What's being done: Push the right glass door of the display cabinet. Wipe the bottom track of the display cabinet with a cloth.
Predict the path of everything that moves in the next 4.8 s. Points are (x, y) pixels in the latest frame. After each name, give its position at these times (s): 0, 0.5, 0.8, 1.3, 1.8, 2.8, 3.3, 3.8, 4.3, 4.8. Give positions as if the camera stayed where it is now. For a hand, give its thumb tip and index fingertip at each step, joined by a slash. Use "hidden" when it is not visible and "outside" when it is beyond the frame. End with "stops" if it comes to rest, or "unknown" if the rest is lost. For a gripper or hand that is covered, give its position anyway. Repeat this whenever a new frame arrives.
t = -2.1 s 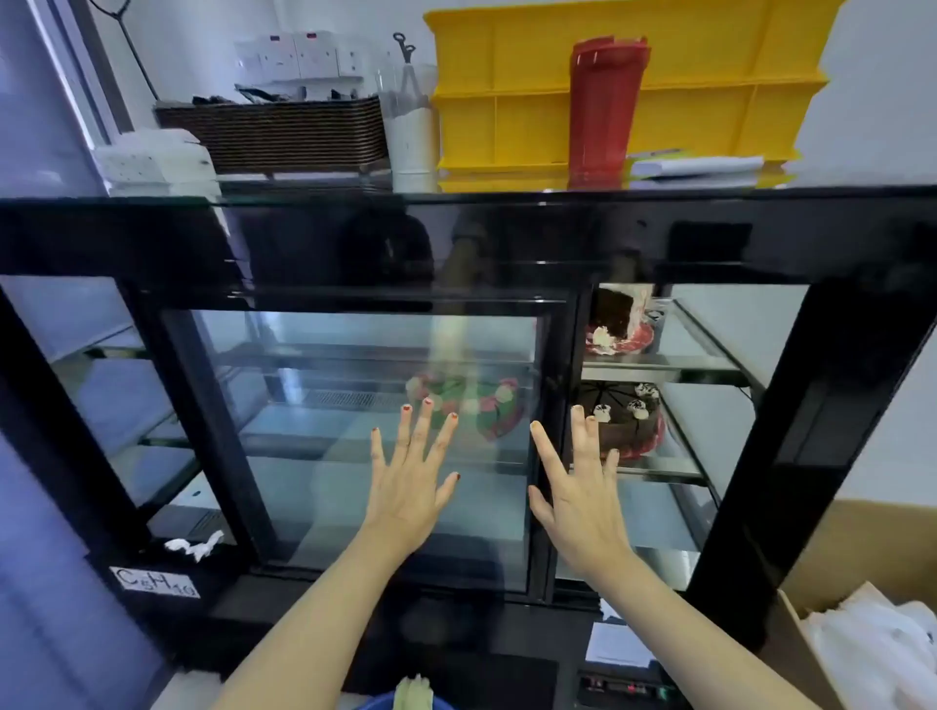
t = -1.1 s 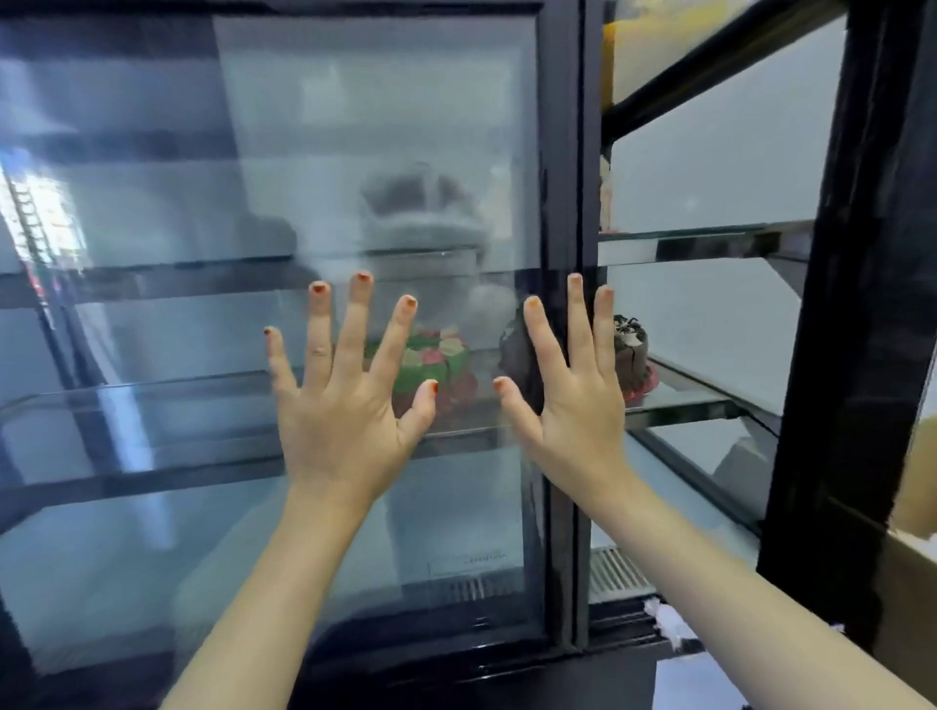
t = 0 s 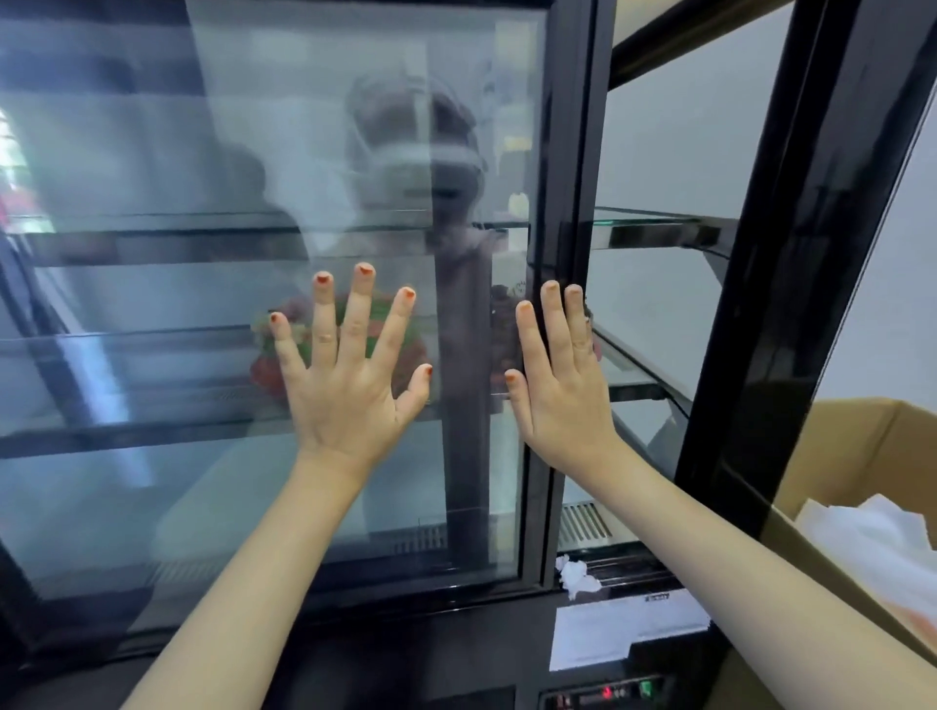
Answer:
black-framed sliding glass door: (249, 322) (284, 322) (291, 315) (245, 324) (285, 320) (174, 324) (181, 324) (196, 328) (207, 349) (207, 349)
left hand: (418, 350)/(400, 279) (443, 347)/(427, 278) (450, 348)/(438, 278) (404, 348)/(386, 277) (447, 348)/(431, 277) (324, 354)/(297, 283) (352, 405)/(333, 341) (415, 471)/(425, 429) stops
right hand: (512, 359)/(533, 292) (538, 355)/(557, 289) (546, 354)/(563, 289) (506, 356)/(520, 298) (548, 354)/(559, 296) (583, 508)/(581, 463) (567, 585)/(579, 534) (591, 595)/(580, 583) (574, 574)/(543, 543) (584, 582)/(567, 563)

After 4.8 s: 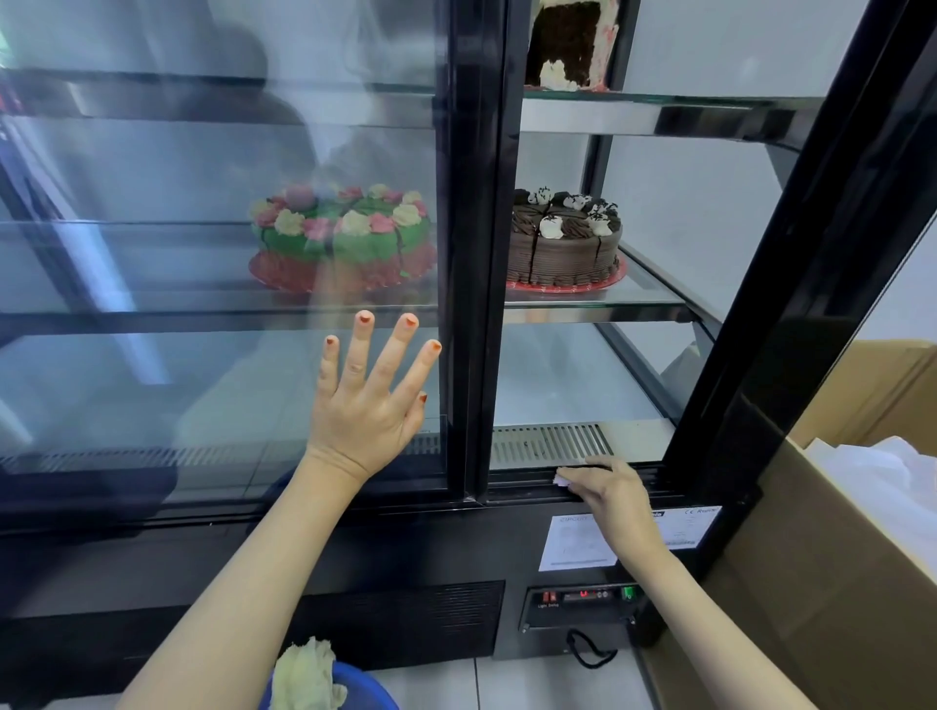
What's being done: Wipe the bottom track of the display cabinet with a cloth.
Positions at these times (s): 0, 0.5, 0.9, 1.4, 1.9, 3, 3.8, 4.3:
pale yellow-green cloth: (306, 678) (306, 678) (306, 678) (306, 678) (306, 678) outside (283, 690) (469, 493)
crumpled white tissue scrap: (561, 479) (561, 483) (560, 481) (581, 454) (390, 682) hidden hidden hidden
left hand: (414, 377)/(428, 330) (414, 378)/(428, 332) (416, 378)/(430, 330) (414, 380)/(428, 329) (419, 381)/(432, 329) (359, 396)/(381, 355) (354, 393)/(376, 351) (352, 404)/(373, 361)
right hand: (580, 495)/(565, 477) (582, 486)/(580, 488) (567, 484)/(560, 484) (600, 457)/(586, 447) (415, 658)/(395, 663) outside/(258, 709) (308, 687)/(301, 680) (517, 504)/(512, 486)

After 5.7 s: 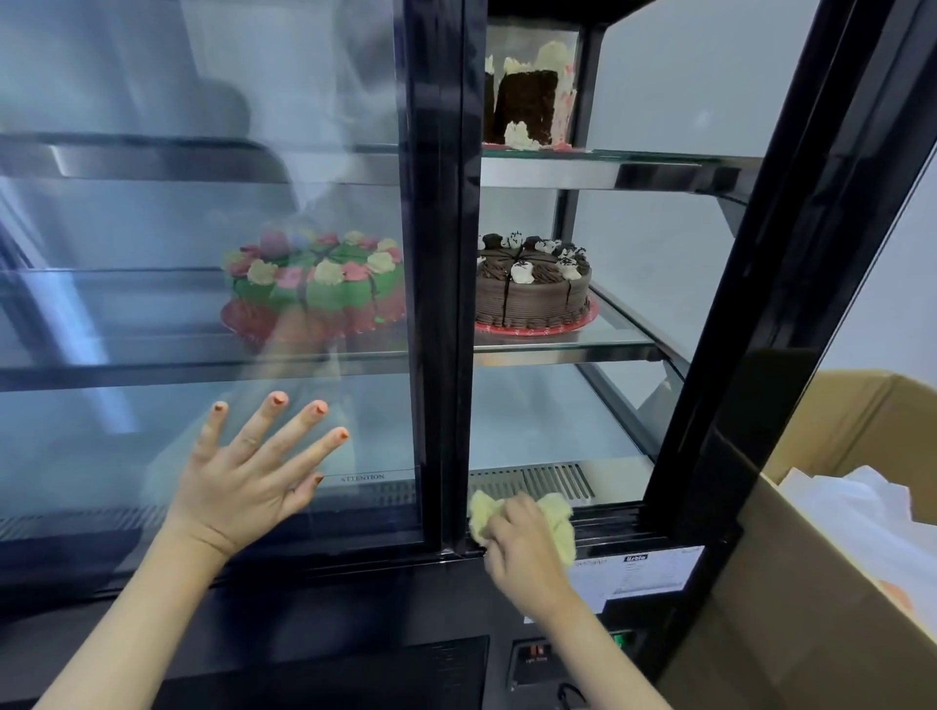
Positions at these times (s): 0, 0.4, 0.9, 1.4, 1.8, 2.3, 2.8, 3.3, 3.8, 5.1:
black-framed sliding glass door: (161, 271) (176, 267) (176, 267) (176, 267) (176, 267) (176, 267) (176, 267) (162, 260) (190, 267) (189, 275)
pale yellow-green cloth: (521, 521) (553, 523) (605, 517) (521, 519) (578, 514) (527, 517) (572, 517) (534, 518) (533, 526) (569, 520)
left hand: (320, 457)/(346, 414) (324, 456)/(346, 412) (324, 457)/(344, 411) (320, 456)/(342, 410) (316, 456)/(341, 414) (311, 459)/(337, 412) (316, 458)/(338, 413) (480, 356)/(464, 294) (467, 356)/(465, 293) (430, 355)/(413, 294)
right hand: (501, 538)/(496, 549) (526, 528)/(518, 536) (577, 512)/(578, 529) (481, 541)/(473, 523) (543, 517)/(531, 517) (495, 538)/(497, 546) (534, 525)/(526, 517) (493, 538)/(490, 523) (489, 532)/(485, 511) (533, 523)/(535, 535)

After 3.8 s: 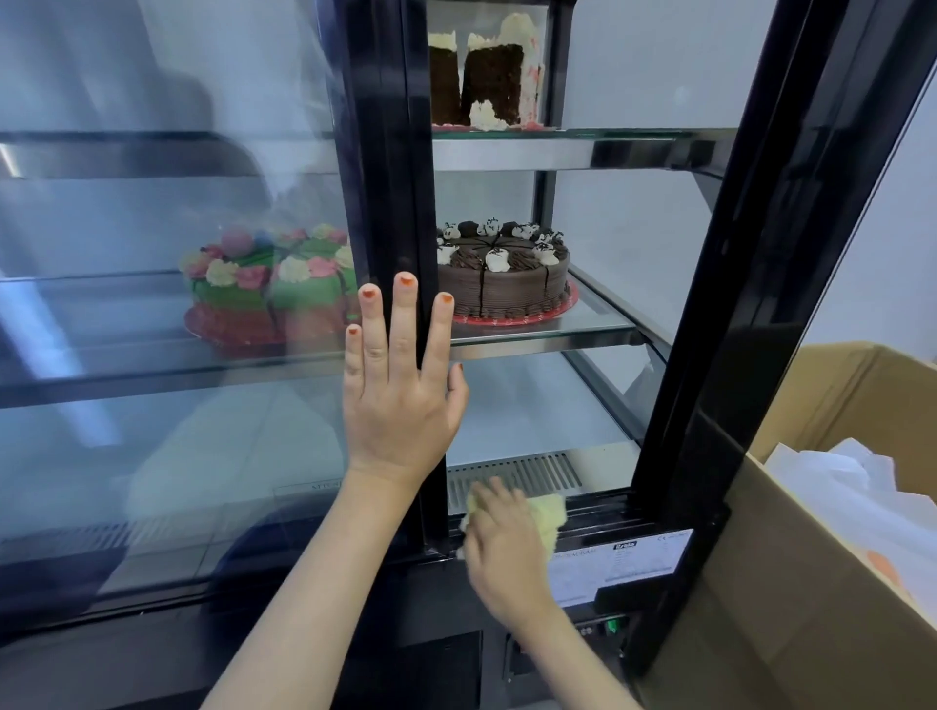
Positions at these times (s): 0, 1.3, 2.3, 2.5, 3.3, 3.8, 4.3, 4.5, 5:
black-framed sliding glass door: (124, 271) (113, 280) (150, 280) (165, 275) (228, 279) stops
pale yellow-green cloth: (520, 520) (556, 512) (487, 518) (472, 521) (608, 499) (542, 509) (521, 516) (451, 528) (587, 481)
left hand: (438, 352)/(430, 285) (400, 352)/(374, 289) (393, 355)/(371, 292) (392, 355)/(370, 293) (387, 355)/(362, 291) (386, 355)/(363, 292) stops
right hand: (475, 528)/(472, 506) (521, 516)/(523, 528) (449, 555)/(446, 538) (442, 557)/(443, 547) (598, 514)/(599, 520) (523, 522)/(528, 535) (489, 534)/(488, 540) (412, 567)/(405, 560) (585, 501)/(573, 494)

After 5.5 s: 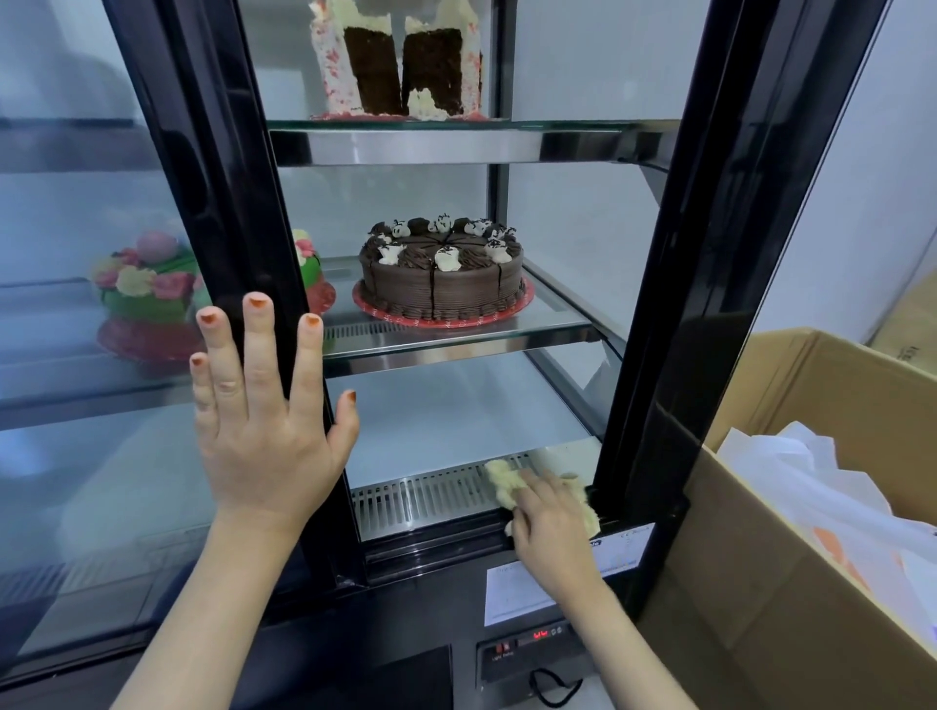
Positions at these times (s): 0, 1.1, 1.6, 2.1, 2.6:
pale yellow-green cloth: (539, 493) (406, 534) (491, 507) (551, 498) (498, 544)
right hand: (527, 511)/(519, 511) (373, 602)/(363, 573) (505, 543)/(484, 534) (562, 551)/(544, 526) (528, 562)/(500, 546)

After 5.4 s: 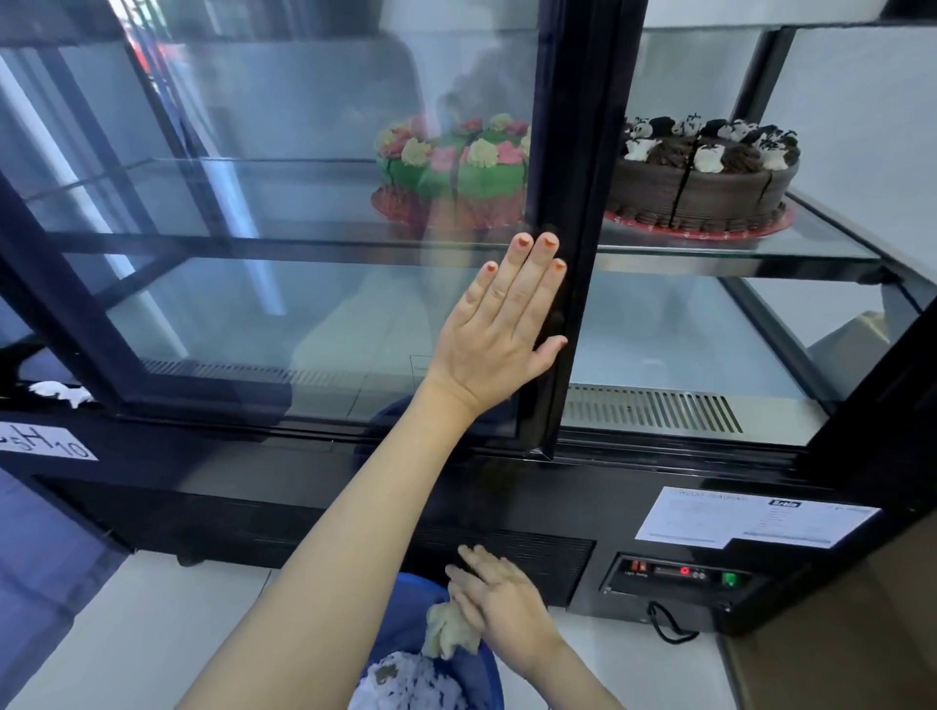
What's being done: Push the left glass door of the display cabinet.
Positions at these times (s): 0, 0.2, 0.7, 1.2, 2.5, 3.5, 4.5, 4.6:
black-framed sliding glass door: (271, 176) (271, 176) (276, 166) (382, 165) (579, 170) (583, 147) stops
pale yellow-green cloth: (449, 629) (476, 607) (476, 607) (476, 607) (476, 607) (476, 607) hidden hidden
left hand: (556, 317)/(560, 247) (508, 298)/(518, 259) (485, 300)/(477, 233) (546, 286)/(574, 239) (681, 267)/(692, 193) (500, 341)/(523, 306) (249, 317)/(226, 286) (204, 306)/(170, 264)
right hand: (454, 585)/(447, 599) (532, 448)/(518, 434) (496, 357)/(503, 298) (598, 358)/(615, 303) (698, 354)/(744, 285) (721, 336)/(757, 294) (376, 295)/(345, 253) (319, 284)/(292, 233)

